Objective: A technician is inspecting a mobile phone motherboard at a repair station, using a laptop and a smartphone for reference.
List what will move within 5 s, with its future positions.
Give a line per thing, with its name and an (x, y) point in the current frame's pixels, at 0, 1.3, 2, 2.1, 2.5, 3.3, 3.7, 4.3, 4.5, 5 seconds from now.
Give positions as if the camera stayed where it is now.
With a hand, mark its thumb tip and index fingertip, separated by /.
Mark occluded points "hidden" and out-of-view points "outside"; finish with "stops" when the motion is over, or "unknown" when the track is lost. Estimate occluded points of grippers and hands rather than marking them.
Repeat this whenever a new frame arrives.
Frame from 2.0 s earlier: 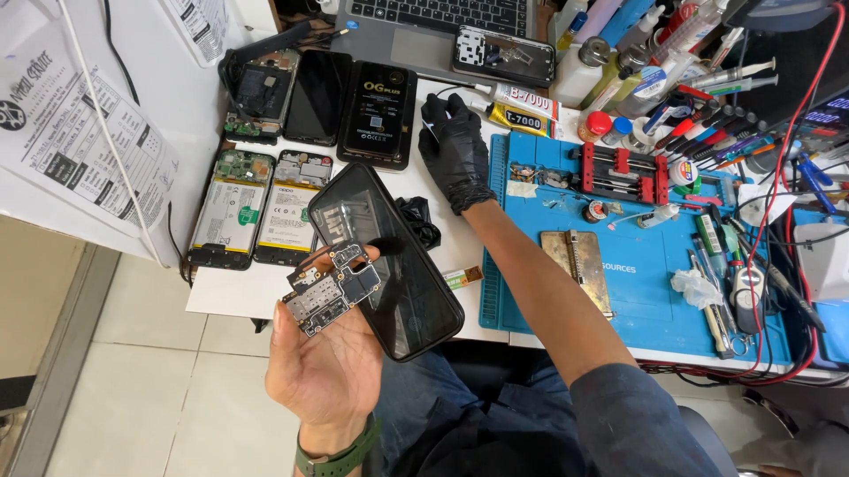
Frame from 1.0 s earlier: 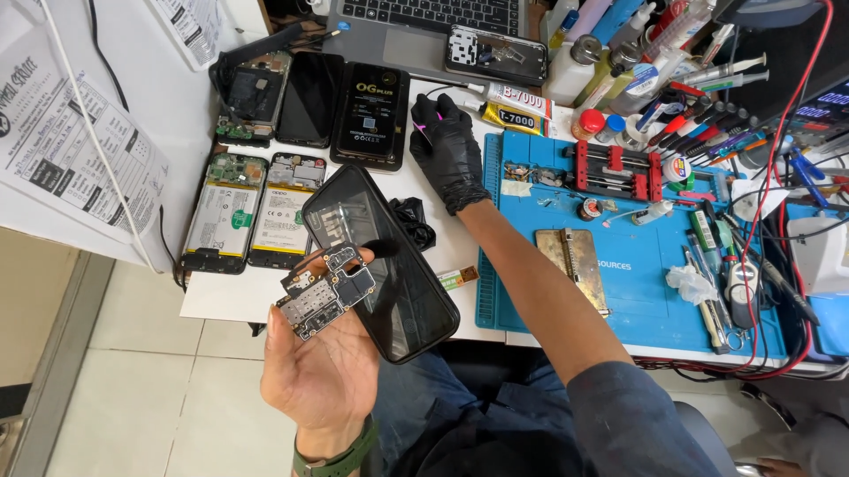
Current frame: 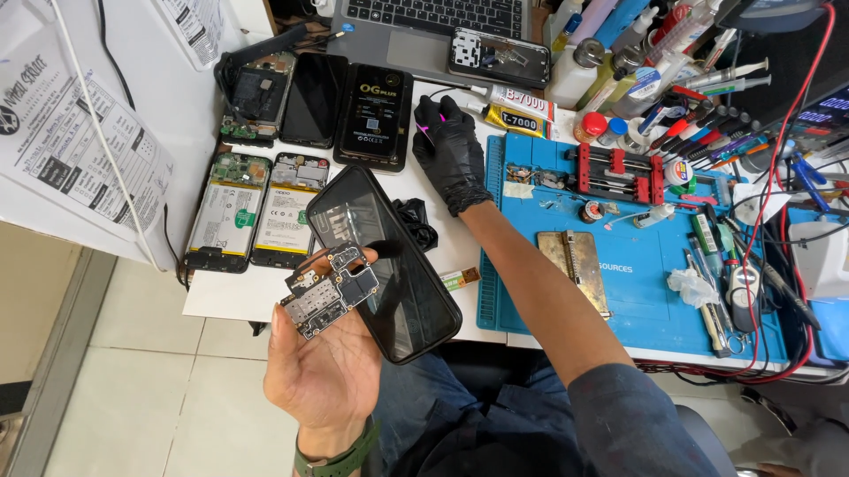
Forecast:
phone motherboard: (330, 290) (330, 291) (324, 301) (321, 308) (327, 312) (421, 318) (237, 325) (210, 345) (215, 338) (219, 334)
black smartphone in a case: (385, 264) (385, 263) (376, 275) (372, 280) (381, 282) (442, 278) (443, 231) (283, 228) stops
black LED computer mouse: (435, 133) (434, 132) (436, 131) (438, 131) (458, 144) (458, 144) (458, 144) (458, 144) (458, 144) (447, 138)
left hand: (277, 311)/(330, 263) (278, 310)/(331, 262) (272, 325)/(325, 268) (267, 330)/(320, 269) (272, 337)/(325, 276) (392, 339)/(421, 275) (198, 377)/(229, 295) (138, 407)/(194, 317) (148, 392)/(204, 310) (150, 384)/(208, 301)
right hand: (423, 137)/(427, 101) (421, 137)/(429, 98) (421, 131)/(422, 101) (422, 125)/(427, 100) (462, 141)/(466, 100) (475, 326)/(478, 237) (461, 263)/(467, 206) (284, 258)/(313, 203) (298, 279)/(307, 218) (423, 135)/(436, 89)

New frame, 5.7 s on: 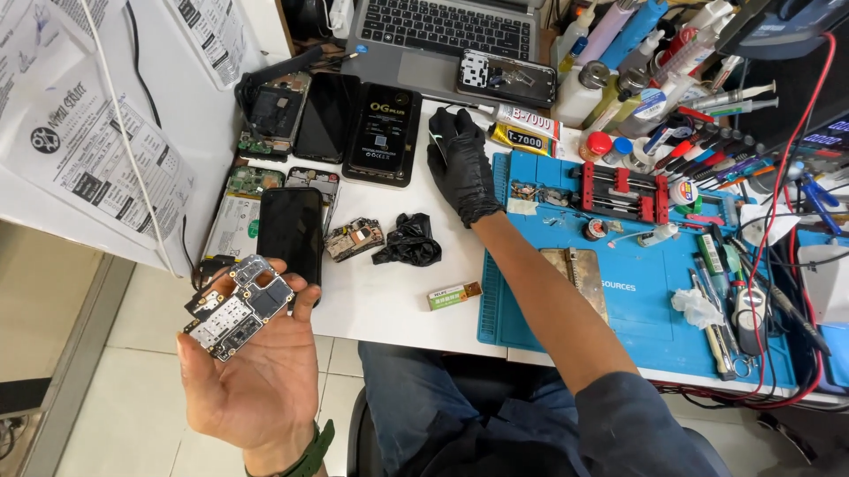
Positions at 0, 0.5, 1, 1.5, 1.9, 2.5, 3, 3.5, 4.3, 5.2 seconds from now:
phone motherboard: (239, 309) (238, 309) (241, 308) (249, 305) (260, 307) stops
left hand: (183, 340)/(232, 285) (182, 344)/(233, 285) (185, 337)/(236, 279) (188, 331)/(249, 269) (204, 334)/(256, 266) (200, 335)/(260, 269) stops

